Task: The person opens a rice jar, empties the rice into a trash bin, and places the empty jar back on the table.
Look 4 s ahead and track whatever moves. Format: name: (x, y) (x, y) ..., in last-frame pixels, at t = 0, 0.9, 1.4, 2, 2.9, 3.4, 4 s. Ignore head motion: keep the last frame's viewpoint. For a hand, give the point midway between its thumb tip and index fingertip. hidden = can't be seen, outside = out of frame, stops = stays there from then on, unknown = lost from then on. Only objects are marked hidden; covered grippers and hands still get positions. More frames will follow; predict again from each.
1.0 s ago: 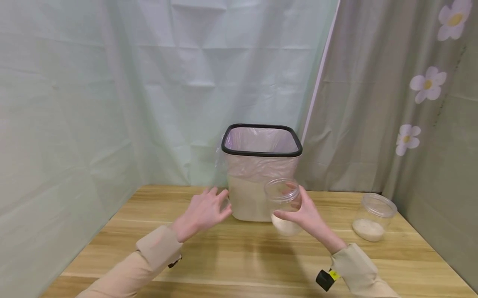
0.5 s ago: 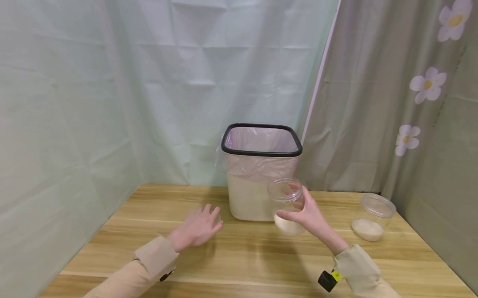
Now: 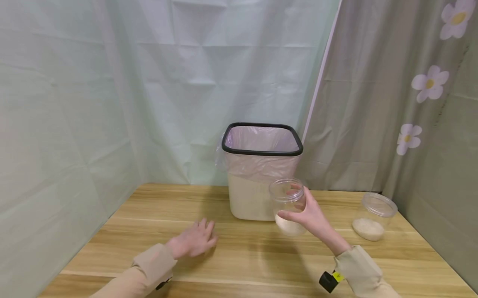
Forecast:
clear plastic rice jar: (288, 206) (299, 198) (304, 193) (309, 190) (314, 185) (317, 182) (322, 178)
left hand: (207, 233) (204, 243) (207, 240) (210, 229) (208, 193) (205, 172) (214, 152)
right hand: (278, 199) (288, 190) (294, 186) (298, 184) (305, 177) (308, 174) (312, 170)

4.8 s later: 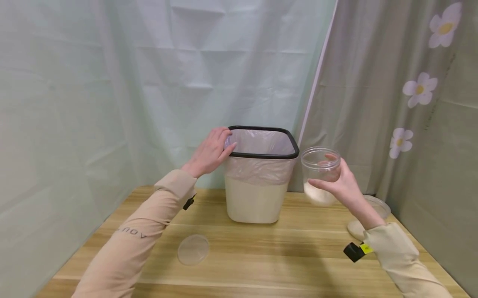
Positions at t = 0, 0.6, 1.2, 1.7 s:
clear plastic rice jar: (320, 176) (320, 174) (321, 171) (323, 161)
left hand: (225, 141) (225, 149) stops
right hand: (311, 167) (311, 166) (311, 163) (312, 153)

